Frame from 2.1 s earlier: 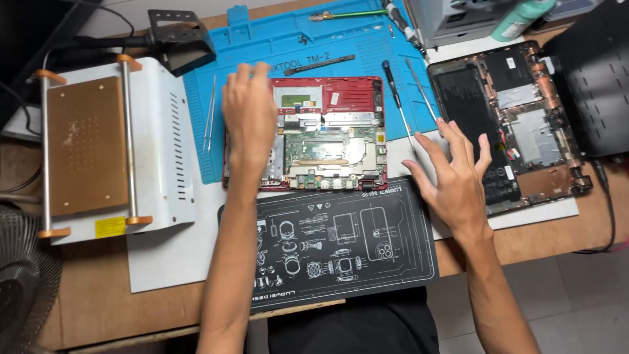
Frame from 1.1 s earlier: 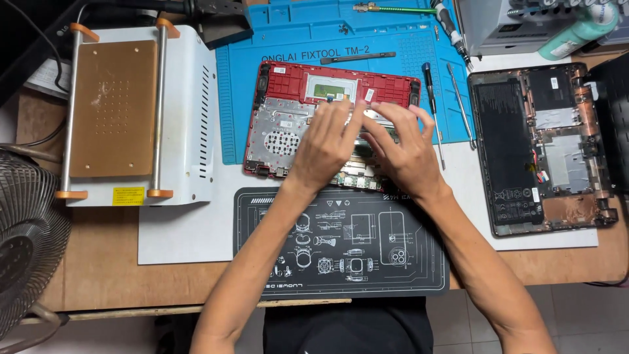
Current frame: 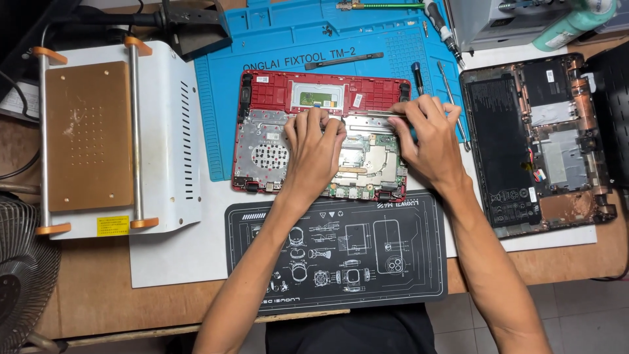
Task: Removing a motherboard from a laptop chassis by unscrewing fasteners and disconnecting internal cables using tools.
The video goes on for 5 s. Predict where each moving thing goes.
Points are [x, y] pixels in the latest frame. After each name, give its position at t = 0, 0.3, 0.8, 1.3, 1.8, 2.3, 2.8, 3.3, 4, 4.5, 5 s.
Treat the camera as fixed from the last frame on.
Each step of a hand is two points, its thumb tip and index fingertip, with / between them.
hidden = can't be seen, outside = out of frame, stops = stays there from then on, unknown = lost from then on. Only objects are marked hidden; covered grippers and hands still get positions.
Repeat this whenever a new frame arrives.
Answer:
silver metal tweezers: [383, 114] [380, 119] [378, 126] [374, 127] [373, 129] [372, 128] [373, 127] [371, 127] [389, 102] [401, 81] [398, 85]
left hand: [342, 136]/[337, 138] [339, 136]/[337, 141] [324, 130]/[331, 126] [326, 131]/[331, 125] [326, 131]/[332, 126] [326, 131]/[332, 127] [337, 131]/[334, 123] [335, 129]/[334, 133] [331, 128]/[333, 129] [321, 101]/[324, 105] [312, 35]/[306, 31]
right hand: [390, 117]/[391, 112] [385, 121]/[389, 116] [384, 127]/[387, 121] [382, 124]/[385, 122] [380, 126]/[383, 122] [382, 124]/[385, 124] [382, 122]/[385, 122] [376, 125]/[378, 123] [397, 107]/[399, 103] [420, 99]/[414, 86] [420, 105]/[413, 89]

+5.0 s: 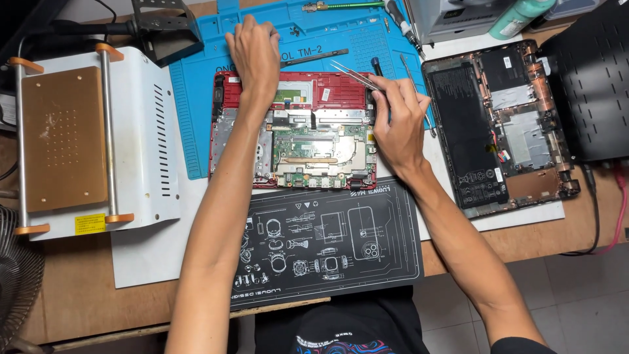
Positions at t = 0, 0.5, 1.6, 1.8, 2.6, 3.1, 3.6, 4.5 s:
silver metal tweezers: [360, 78] [356, 78] [342, 116] [335, 113] [384, 84] [389, 77] [389, 86] [389, 103]
black plastic spudger: [312, 58] [312, 58] [312, 58] [312, 58] [312, 58] [312, 58] [312, 58] [338, 128]
left hand: [280, 38]/[273, 34] [281, 37]/[276, 35] [270, 104]/[271, 106] [261, 119]/[264, 119] [262, 124]/[262, 125] [262, 125]/[261, 122] [262, 125]/[262, 120] [260, 120]/[261, 121]
right hand: [378, 93]/[369, 79] [374, 95]/[366, 82] [349, 113]/[366, 110] [341, 115]/[344, 109] [382, 89]/[395, 87] [396, 93]/[393, 66] [359, 86]/[351, 73] [313, 124]/[320, 117]

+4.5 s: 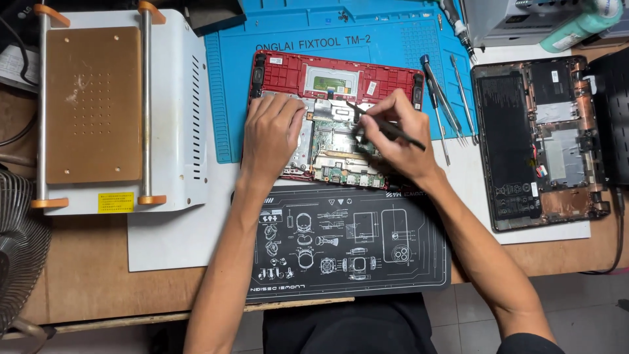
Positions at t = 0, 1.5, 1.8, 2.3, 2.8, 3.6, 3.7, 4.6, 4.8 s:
black plastic spudger: [387, 127] [357, 147] [357, 147] [357, 147] [356, 147] [384, 134] [383, 132] [386, 91] [371, 88]
right hand: [363, 120]/[371, 114] [347, 145]/[348, 147] [346, 146]/[348, 147] [346, 146]/[349, 147] [346, 145]/[349, 147] [370, 124]/[363, 120] [369, 125]/[362, 122] [370, 112]/[380, 89] [400, 103]/[396, 85]

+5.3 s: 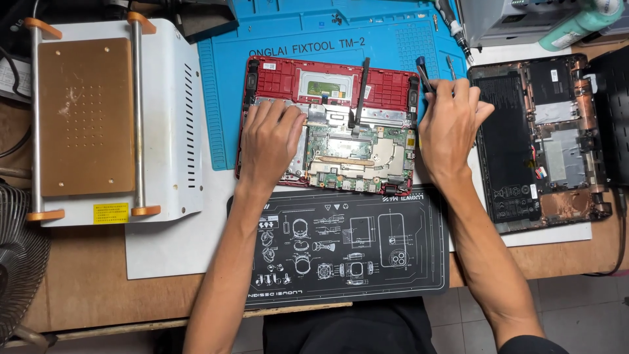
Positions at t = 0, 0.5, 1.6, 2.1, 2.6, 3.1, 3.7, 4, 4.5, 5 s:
silver metal tweezers: [442, 98] [440, 82] [362, 118] [362, 119] [354, 121] [356, 117] [358, 114] [350, 123] [438, 68] [430, 74]
left hand: [305, 115]/[298, 120] [306, 115]/[299, 120] [306, 116]/[297, 120] [306, 116]/[297, 121] [306, 115]/[297, 120] [306, 116]/[298, 121] [290, 118]/[309, 108] [287, 116]/[305, 98] stops
right hand: [431, 94]/[431, 88] [447, 135]/[422, 102] [376, 117]/[380, 113] [377, 115]/[380, 116] [365, 119]/[372, 122] [368, 115]/[374, 121] [367, 113]/[373, 118] [367, 114]/[382, 119] [449, 83]/[446, 80] [436, 86]/[440, 73]

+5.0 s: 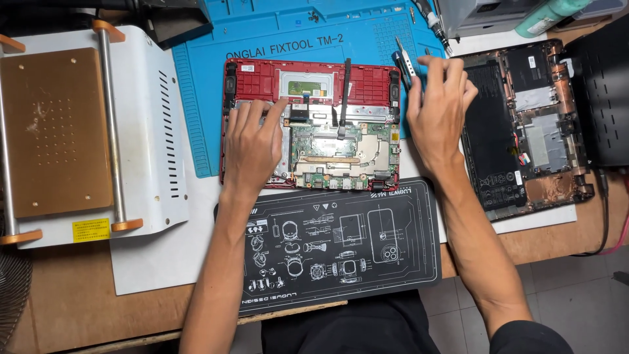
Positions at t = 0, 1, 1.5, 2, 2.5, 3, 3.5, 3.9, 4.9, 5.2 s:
silver metal tweezers: [409, 67] [423, 78] stops
black plastic spudger: [345, 96] [455, 99] [452, 119] [445, 119] [446, 117] [441, 129] [440, 130] [442, 131] [430, 139] [440, 137]
left hand: [272, 120]/[284, 99] [287, 118]/[296, 107] [369, 115]/[369, 112] [383, 119]/[375, 115] stops
right hand: [416, 78]/[419, 65] [447, 91]/[443, 87] [431, 120]/[423, 113] [427, 121]/[429, 115] [426, 120]/[427, 115] [423, 126]/[426, 125] [421, 129]/[423, 128] [421, 129]/[423, 127] [412, 132]/[415, 133] [420, 129]/[423, 130]

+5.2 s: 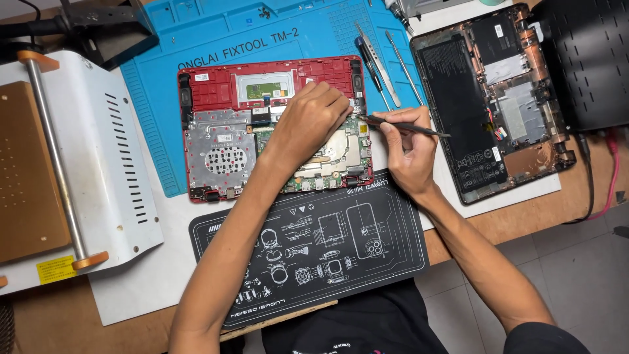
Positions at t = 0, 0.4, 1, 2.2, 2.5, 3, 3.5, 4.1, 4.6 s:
black plastic spudger: [403, 127] [392, 133] [408, 128] [407, 83] [398, 87] [406, 91] [421, 98] [372, 127] [362, 139]
right hand: [385, 119]/[388, 120] [377, 125]/[379, 128] [395, 119]/[395, 119] [406, 111]/[400, 87] [401, 110]/[400, 88] [424, 107]/[412, 89] [424, 100]/[417, 94] [360, 144]/[358, 131] [354, 155]/[355, 146]

